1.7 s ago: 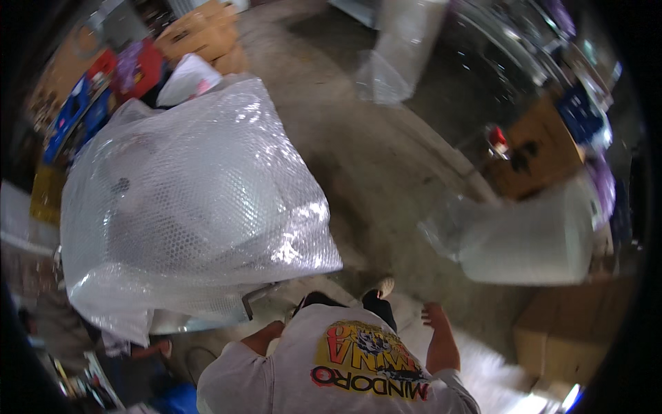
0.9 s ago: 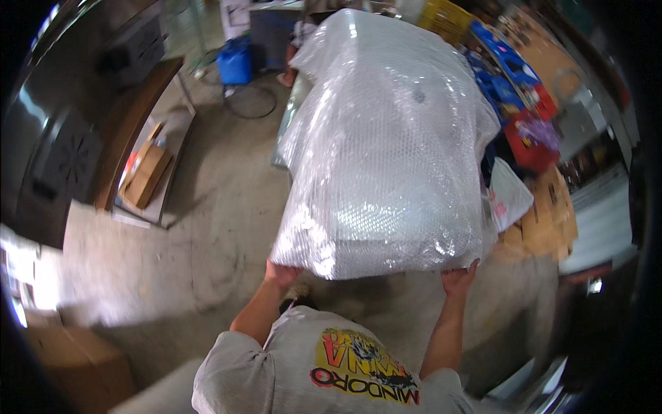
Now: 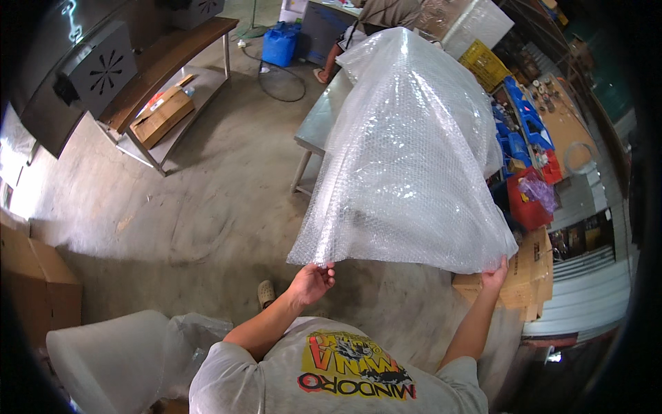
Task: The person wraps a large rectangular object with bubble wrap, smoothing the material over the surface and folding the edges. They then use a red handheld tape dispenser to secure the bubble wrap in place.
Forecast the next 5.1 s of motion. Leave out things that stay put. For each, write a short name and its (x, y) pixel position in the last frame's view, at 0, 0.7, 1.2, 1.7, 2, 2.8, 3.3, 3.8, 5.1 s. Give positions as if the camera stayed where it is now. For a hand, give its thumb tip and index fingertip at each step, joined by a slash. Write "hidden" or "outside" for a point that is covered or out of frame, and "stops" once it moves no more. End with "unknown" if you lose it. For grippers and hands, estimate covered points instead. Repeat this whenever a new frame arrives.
large bubble wrap sheet: (409, 160) (404, 157) (410, 158) (412, 162) (412, 160) (391, 139) (391, 148) (397, 145) (329, 105)
left hand: (321, 263)/(330, 263) (331, 263)/(339, 267) (316, 263)/(323, 263) (293, 261)/(295, 266) (398, 244)/(405, 226) (418, 237)/(419, 216) (415, 238)/(418, 217) (416, 240)/(419, 221) (497, 192)/(503, 177)
right hand: (505, 255)/(499, 251) (513, 262)/(507, 259) (481, 271)/(477, 271) (463, 269)/(461, 270) (461, 270)/(457, 272) (476, 176)/(470, 173) (490, 179)/(484, 179) (499, 178)/(489, 179) (482, 171)/(476, 166)

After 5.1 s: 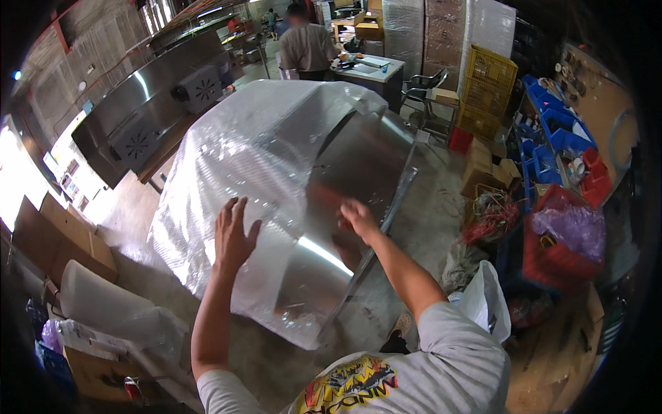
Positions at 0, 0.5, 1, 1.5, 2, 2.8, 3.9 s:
large bubble wrap sheet: (243, 171) (243, 171) (243, 171) (256, 168) (259, 182) (264, 185) (262, 177)
left hand: (256, 224)/(244, 200) (360, 175)/(348, 173) (320, 122)/(324, 125) (338, 118)/(332, 124) (327, 126)/(321, 133) (337, 135)/(333, 141) (349, 132)/(345, 136)
right hand: (346, 206)/(345, 200) (449, 246)/(445, 246) (432, 177)/(429, 179) (394, 120)/(391, 127) (373, 140)/(372, 144) (378, 138)/(376, 145) (400, 133)/(401, 137)

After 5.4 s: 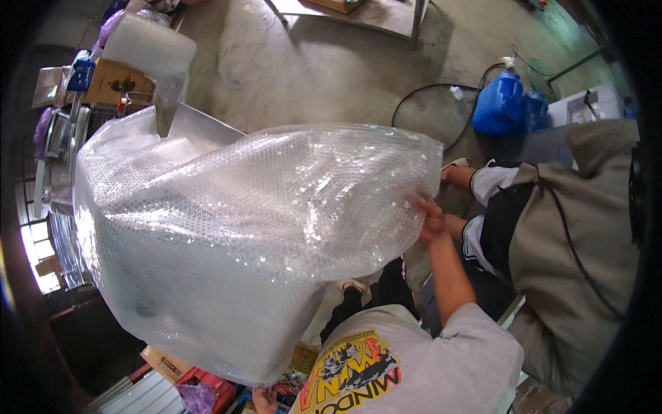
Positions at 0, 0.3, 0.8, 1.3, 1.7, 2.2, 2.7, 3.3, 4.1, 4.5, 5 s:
large bubble wrap sheet: (233, 233) (240, 239) (240, 258) (223, 258) (192, 291) (210, 286) (230, 256) (223, 259) (245, 235) (196, 233) (152, 226)
left hand: (257, 385)/(253, 374) (247, 396)/(247, 393) (221, 404)/(227, 405) (222, 371)/(226, 366) (147, 319)/(151, 306) (150, 325)/(151, 318) (235, 365)/(235, 360) (332, 275)/(327, 255) (317, 285)/(309, 277) (329, 280)/(320, 273) (316, 213)/(293, 209)
right hand: (420, 200)/(404, 188) (424, 206)/(409, 193) (426, 251)/(403, 245) (438, 223)/(420, 215) (465, 213)/(445, 198) (461, 208)/(444, 196) (436, 213)/(421, 207) (378, 266)/(365, 264) (340, 255)/(332, 239) (356, 155)/(358, 151) (329, 112)/(334, 114)

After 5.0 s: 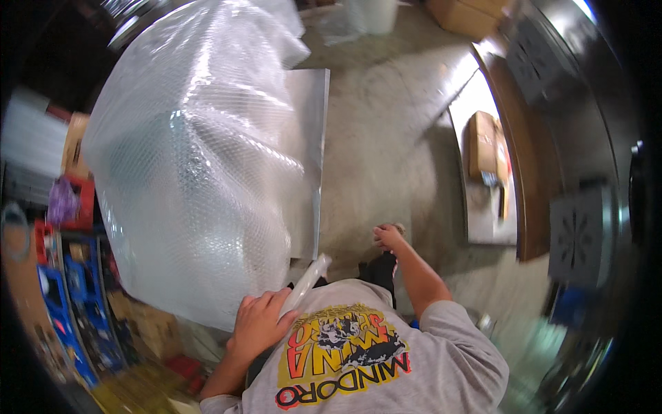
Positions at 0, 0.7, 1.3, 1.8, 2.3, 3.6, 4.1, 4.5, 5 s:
large bubble wrap sheet: (197, 155) (224, 169) (242, 163) (243, 176) (231, 189) (217, 188) (227, 195) (219, 138) (233, 81)
left hand: (295, 312)/(287, 291) (276, 232)/(278, 226) (268, 254)/(267, 256) (268, 238)/(267, 242) (280, 241)/(275, 244) (254, 310)/(255, 304) (297, 273)/(298, 270) (272, 219)/(263, 221) (276, 168)/(268, 172)
right hand: (373, 227)/(373, 228) (280, 104)/(275, 112) (272, 112)/(271, 113) (270, 106)/(279, 113) (275, 220)/(269, 218) (269, 208)/(266, 207) (275, 219)/(271, 219) (303, 177)/(302, 179) (325, 73)/(324, 78)

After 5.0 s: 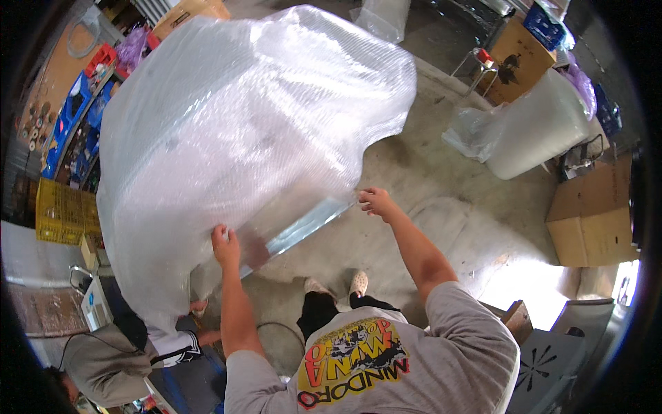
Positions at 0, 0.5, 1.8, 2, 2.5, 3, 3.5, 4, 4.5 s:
large bubble wrap sheet: (248, 140) (267, 98) (252, 106) (260, 94) (307, 69) (307, 43) (282, 69) (265, 102) (264, 83)
left hand: (231, 230)/(225, 226) (233, 237)/(222, 235) (232, 231)/(221, 238) (230, 231)/(222, 236) (230, 254)/(224, 261) (346, 250)/(348, 257) (410, 146)/(413, 149) (402, 70)/(382, 78) (383, 78)/(380, 85)
right hand: (361, 192)/(362, 192) (407, 103)/(412, 88) (417, 67)/(413, 64) (423, 63)/(415, 62) (383, 55)/(376, 64) (376, 59)/(367, 70) (294, 11)/(298, 20) (272, 24)/(270, 27) (296, 26)/(295, 25)

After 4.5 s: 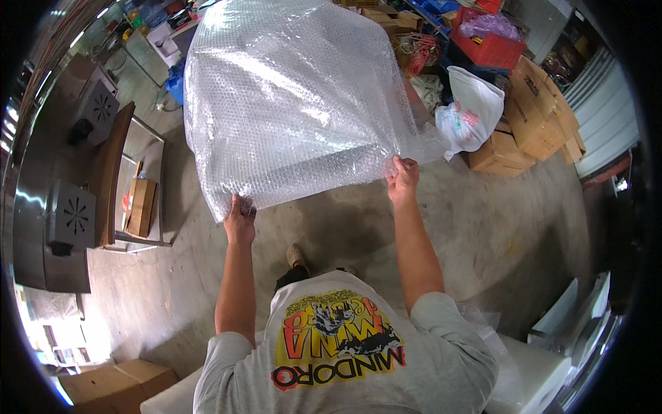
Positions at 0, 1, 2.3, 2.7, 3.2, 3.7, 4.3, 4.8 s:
large bubble wrap sheet: (300, 98) (290, 102) (312, 100) (309, 77) stops
left hand: (234, 196)/(237, 194) (247, 199)/(247, 201) (271, 250)/(275, 250) (198, 236)/(199, 235) (160, 229)/(162, 232) (166, 126)/(166, 128) (204, 84)/(204, 89) (253, 51)/(255, 55)
right hand: (395, 157)/(404, 160) (385, 163)/(393, 162) (338, 194)/(334, 197) (270, 276)/(275, 281) (184, 167)/(188, 169) (215, 132)/(220, 136) (213, 89)/(218, 95) (200, 79)/(200, 85)

